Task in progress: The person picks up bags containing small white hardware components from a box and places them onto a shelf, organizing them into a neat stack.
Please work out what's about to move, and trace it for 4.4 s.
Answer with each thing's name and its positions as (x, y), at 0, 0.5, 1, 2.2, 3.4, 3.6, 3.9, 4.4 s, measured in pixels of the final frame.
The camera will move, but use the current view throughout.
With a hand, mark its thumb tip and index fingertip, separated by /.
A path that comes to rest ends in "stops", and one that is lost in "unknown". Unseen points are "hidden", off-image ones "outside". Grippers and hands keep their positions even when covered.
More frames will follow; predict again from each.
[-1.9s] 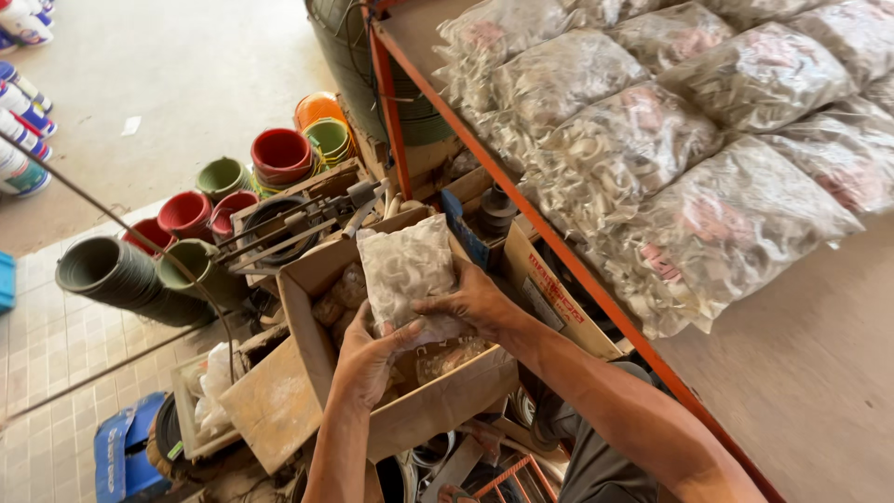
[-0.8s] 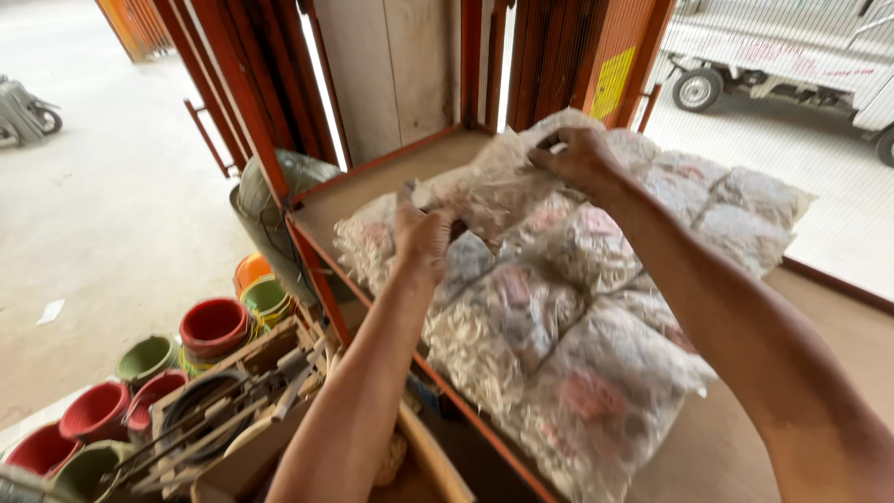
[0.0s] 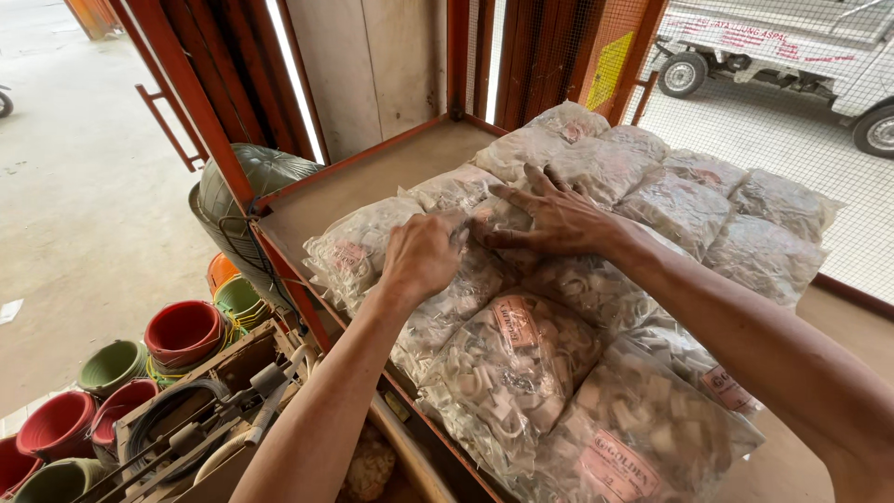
clear bag of white pipe clips: (503, 231) (473, 228) hidden hidden hidden hidden (539, 224) (539, 224)
clear bag of white pipe clips: hidden hidden hidden (355, 476) outside outside outside (300, 463)
right hand: (484, 250)/(491, 195) (481, 240)/(492, 191) (477, 324)/(453, 314) (365, 489)/(363, 456) outside outside outside (279, 475)/(337, 397)

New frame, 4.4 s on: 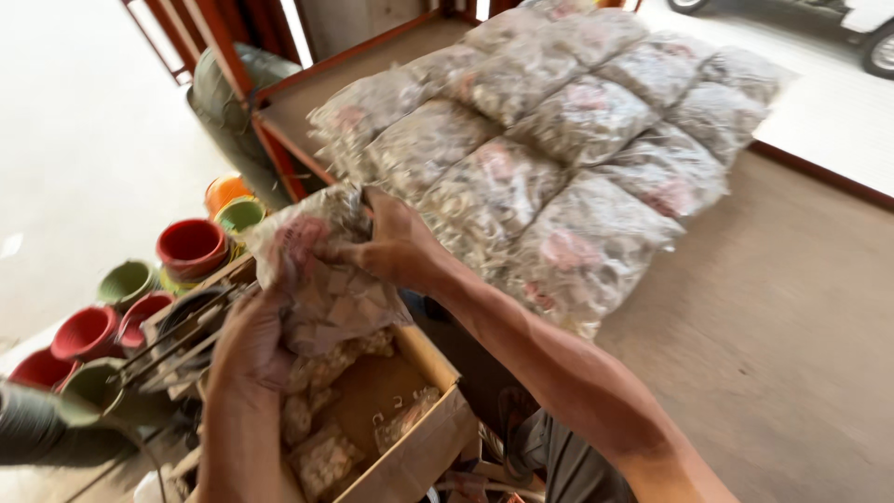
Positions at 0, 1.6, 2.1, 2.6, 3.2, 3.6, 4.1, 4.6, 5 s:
clear bag of white pipe clips: (324, 268) (488, 184) (486, 192) hidden hidden hidden hidden hidden (485, 169)
clear bag of white pipe clips: (362, 335) (362, 335) (362, 335) (362, 335) (362, 335) (359, 334) (362, 387) (319, 414) (333, 387)
left hand: (304, 258)/(313, 277) (483, 225)/(451, 164) (492, 236)/(427, 185) (311, 334)/(285, 325) (321, 459)/(306, 479) (327, 465)/(309, 484) (326, 446)/(313, 467) (340, 413)/(336, 422) (355, 408)/(346, 410)
right hand: (311, 267)/(348, 228) (492, 198)/(484, 131) (468, 195)/(450, 147) (259, 317)/(232, 284) (375, 390)/(380, 373) (363, 360)/(376, 329) (364, 391)/(374, 384) (328, 430)/(325, 402) (336, 408)/(341, 371)

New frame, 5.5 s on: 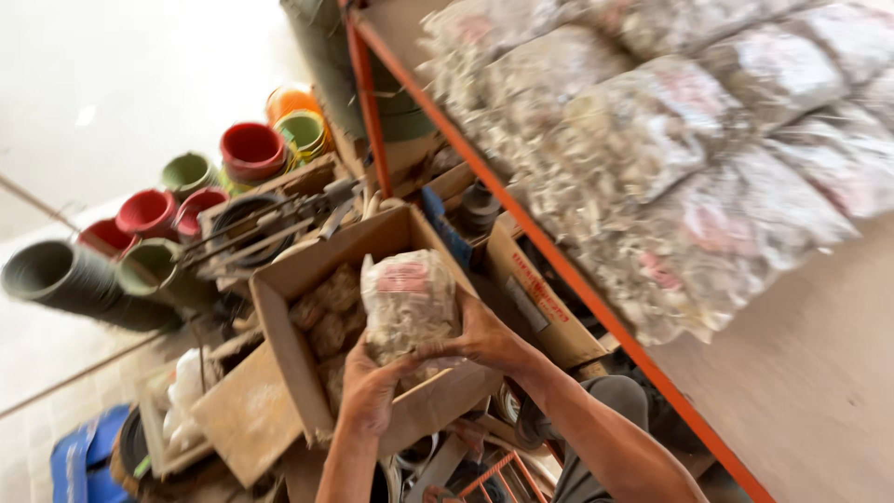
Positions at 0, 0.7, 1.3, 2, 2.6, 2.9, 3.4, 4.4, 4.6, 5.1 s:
clear bag of white pipe clips: (411, 305) (498, 113) (546, 52) (536, 61) (536, 63) hidden hidden hidden hidden hidden
clear bag of white pipe clips: (439, 363) (439, 363) (439, 363) (439, 363) (439, 363) (439, 363) (439, 363) (411, 346) (405, 342) (358, 341)
left hand: (427, 363)/(406, 328) (481, 140)/(459, 102) (546, 54)/(490, 7) (557, 98)/(558, 40) (567, 103)/(562, 40) (403, 125)/(380, 82) (354, 387)/(340, 394) (356, 393)/(346, 404) stops
right hand: (418, 352)/(418, 292) (534, 85)/(557, 39) (586, 55)/(615, 56) (556, 52)/(549, 12) (555, 84)/(541, 34) (394, 87)/(389, 14) (398, 348)/(400, 336) (406, 357)/(413, 347) (391, 341)/(404, 337) (418, 385)/(412, 361)

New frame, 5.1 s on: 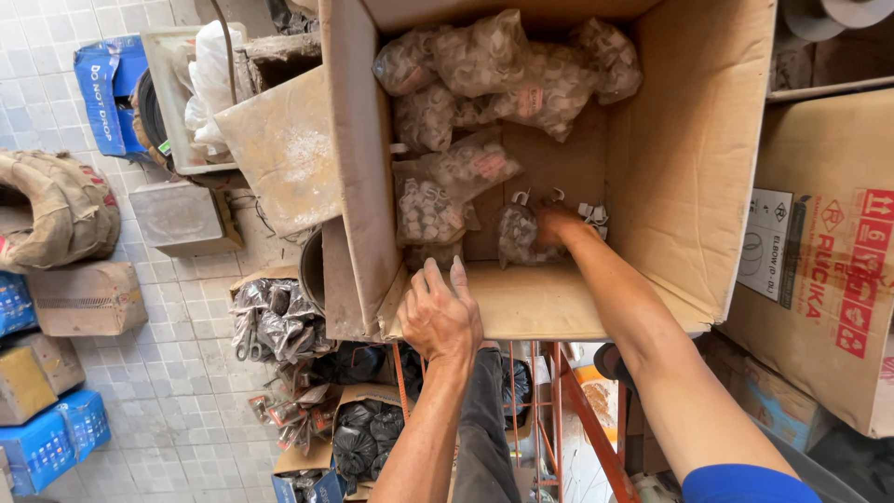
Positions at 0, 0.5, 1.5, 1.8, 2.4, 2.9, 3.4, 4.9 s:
clear bag of white pipe clips: (524, 233) (508, 230) (509, 221) stops
clear bag of white pipe clips: (608, 59) (608, 59) (589, 135) (583, 161) (564, 266) (638, 331) (756, 458) hidden
left hand: (459, 273)/(433, 270) (458, 270)/(432, 268) (453, 267)/(427, 264) (457, 267)/(428, 261) (593, 334)/(559, 299) (533, 326)/(611, 336) outside/(760, 481) unknown
right hand: (524, 257)/(528, 211) (516, 251)/(515, 227) (589, 143)/(592, 139) (586, 184)/(587, 170) (563, 307)/(566, 266) (639, 429)/(686, 382) outside unknown

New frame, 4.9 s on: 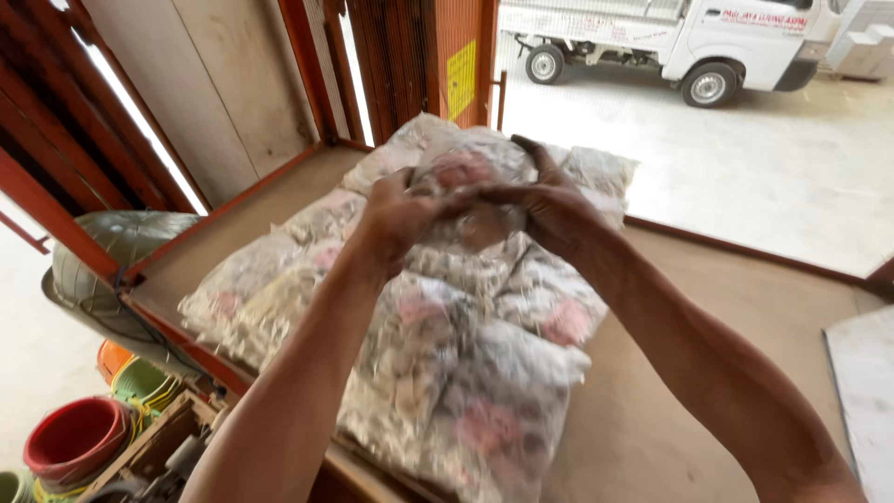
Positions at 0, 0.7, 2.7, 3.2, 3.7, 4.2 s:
clear bag of white pipe clips: (472, 184) (523, 177) hidden hidden hidden hidden
left hand: (494, 201)/(452, 188) (521, 212)/(497, 201) outside outside outside outside
right hand: (481, 202)/(519, 146) (527, 139)/(548, 122) outside outside outside outside

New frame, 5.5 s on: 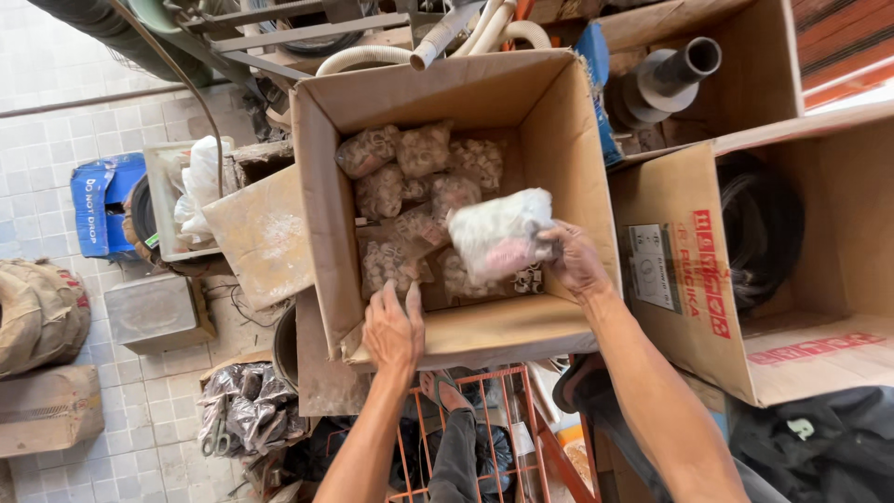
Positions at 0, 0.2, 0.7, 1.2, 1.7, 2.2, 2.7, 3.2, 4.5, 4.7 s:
clear bag of white pipe clips: (500, 236) (497, 303) (520, 331) (566, 431) outside outside (591, 466) (600, 444) (645, 468) (638, 462)
left hand: (420, 300)/(395, 290) (480, 319)/(475, 294) (538, 380)/(517, 343) (598, 465)/(554, 435) outside/(577, 496) (595, 468)/(555, 458) (591, 469)/(543, 385) (592, 473)/(547, 419) outside/(592, 452) outside/(588, 437)
right hand: (535, 242)/(538, 235) (529, 287)/(516, 273) (512, 353)/(520, 332) (539, 448)/(546, 414) (564, 436)/(573, 400) (581, 451)/(576, 434) (558, 465)/(568, 413) (587, 492)/(584, 408) outside/(595, 435) outside/(593, 436)

